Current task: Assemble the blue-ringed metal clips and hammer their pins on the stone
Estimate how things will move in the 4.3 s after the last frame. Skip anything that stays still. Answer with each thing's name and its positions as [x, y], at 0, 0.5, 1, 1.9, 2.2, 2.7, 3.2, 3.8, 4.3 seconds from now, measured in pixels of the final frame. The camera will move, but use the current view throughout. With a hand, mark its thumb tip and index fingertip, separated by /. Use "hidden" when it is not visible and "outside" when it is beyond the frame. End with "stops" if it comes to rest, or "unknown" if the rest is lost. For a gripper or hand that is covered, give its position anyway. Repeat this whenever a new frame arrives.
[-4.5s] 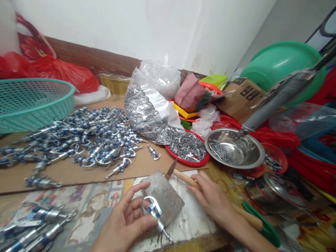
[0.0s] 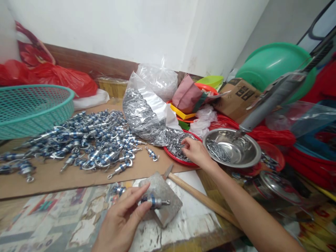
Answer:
blue-ringed metal clip: [153, 202] [155, 210] [153, 209] [150, 206] [163, 209] [153, 215] [149, 211] [153, 219] [153, 218]
left hand: [149, 201]/[149, 184] [146, 213]/[148, 208] unknown
right hand: [183, 149]/[179, 147] [171, 189]/[163, 185] [174, 195]/[170, 197] [156, 205]/[153, 203] [160, 220]/[158, 204] [169, 230]/[154, 227] [157, 213]/[153, 212] [183, 148]/[183, 144] [160, 209]/[148, 211]

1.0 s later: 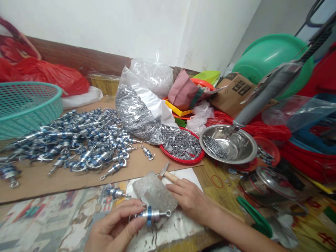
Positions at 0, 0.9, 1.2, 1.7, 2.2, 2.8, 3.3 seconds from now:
blue-ringed metal clip: [146, 211] [143, 209] [156, 212] [145, 219] [141, 215] [147, 221] [146, 220]
right hand: [169, 195]/[166, 197] [149, 207]/[145, 206] [152, 224]/[148, 208] [160, 235]/[143, 233] [149, 216]/[145, 215] [179, 146]/[179, 142] [152, 212]/[140, 215]

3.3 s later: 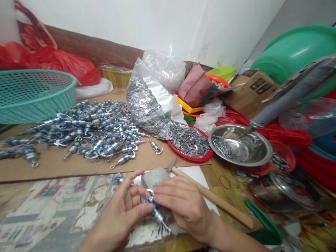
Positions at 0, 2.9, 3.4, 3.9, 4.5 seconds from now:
blue-ringed metal clip: [156, 211] [299, 187] hidden hidden hidden
blue-ringed metal clip: [119, 180] [119, 180] [119, 180] [125, 182] [130, 192]
small flat metal plate: hidden [158, 182] [158, 182] [158, 182] [166, 171]
right hand: [164, 204]/[151, 205] [293, 190]/[292, 176] unknown

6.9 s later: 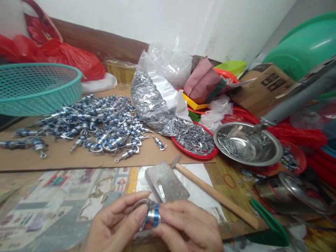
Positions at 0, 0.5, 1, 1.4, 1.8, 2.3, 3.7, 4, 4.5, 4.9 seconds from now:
blue-ringed metal clip: [152, 214] [157, 204] [158, 201] [158, 201] [159, 203] [160, 203] [162, 202] [162, 202] [159, 196] [159, 194]
small flat metal plate: [162, 191] [167, 183] hidden hidden hidden hidden hidden hidden hidden hidden
right hand: [156, 226]/[154, 217] [169, 185]/[168, 169] [170, 187]/[159, 189] [167, 195]/[156, 196] [158, 193]/[158, 198] [180, 175]/[174, 173] [197, 162]/[192, 160] [194, 142]/[194, 140] [166, 185]/[164, 188] [164, 187]/[163, 191]

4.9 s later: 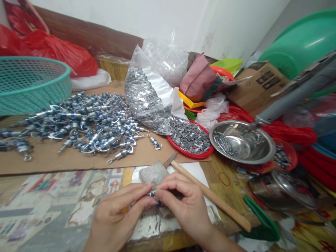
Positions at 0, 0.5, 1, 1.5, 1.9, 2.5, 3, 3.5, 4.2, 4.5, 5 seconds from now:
wooden-handled hammer: [207, 193] [207, 193] [207, 193] [207, 193] [207, 193] [207, 193] [201, 183] [205, 202] [205, 190] stops
blue-ringed metal clip: [154, 195] [153, 201] [151, 200] [152, 207] [152, 204] [152, 205] [151, 203] [152, 205] [159, 201] [158, 204] [158, 204]
left hand: [150, 195]/[154, 188] [148, 196]/[151, 201] [154, 201]/[146, 175] [153, 196]/[148, 169] [154, 195]/[143, 165] [153, 196]/[143, 167] [153, 196]/[142, 167] [153, 194]/[142, 166] [154, 196]/[157, 200] [154, 201]/[158, 201] [154, 204]/[158, 198]
right hand: [157, 190]/[156, 193] [169, 214]/[155, 207] [171, 178]/[167, 174] [193, 140]/[191, 138] [154, 197]/[151, 201] [154, 187]/[152, 189] [189, 181]/[185, 171] [200, 211]/[176, 190] [189, 143]/[190, 139] [191, 145]/[192, 141] [187, 147]/[182, 145]

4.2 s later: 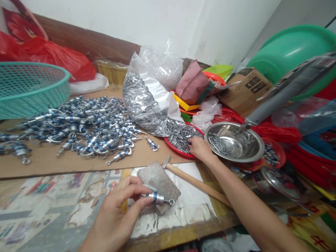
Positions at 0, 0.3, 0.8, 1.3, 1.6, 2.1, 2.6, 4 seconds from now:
blue-ringed metal clip: [156, 198] [156, 201] [156, 200] [153, 198] [151, 202] [150, 202] [152, 205] [152, 202]
left hand: [152, 194]/[155, 197] [152, 198]/[156, 198] [153, 200]/[156, 195] [152, 201]/[159, 192] [149, 205]/[158, 195] [150, 205]/[158, 194] [147, 198]/[151, 207] [153, 202]/[141, 168]
right hand: [186, 143]/[187, 140] [188, 146]/[188, 142] [183, 147]/[179, 146] [161, 204]/[152, 202] [157, 206]/[149, 209] [158, 203]/[151, 207] [164, 215]/[153, 213] [153, 198]/[151, 205]

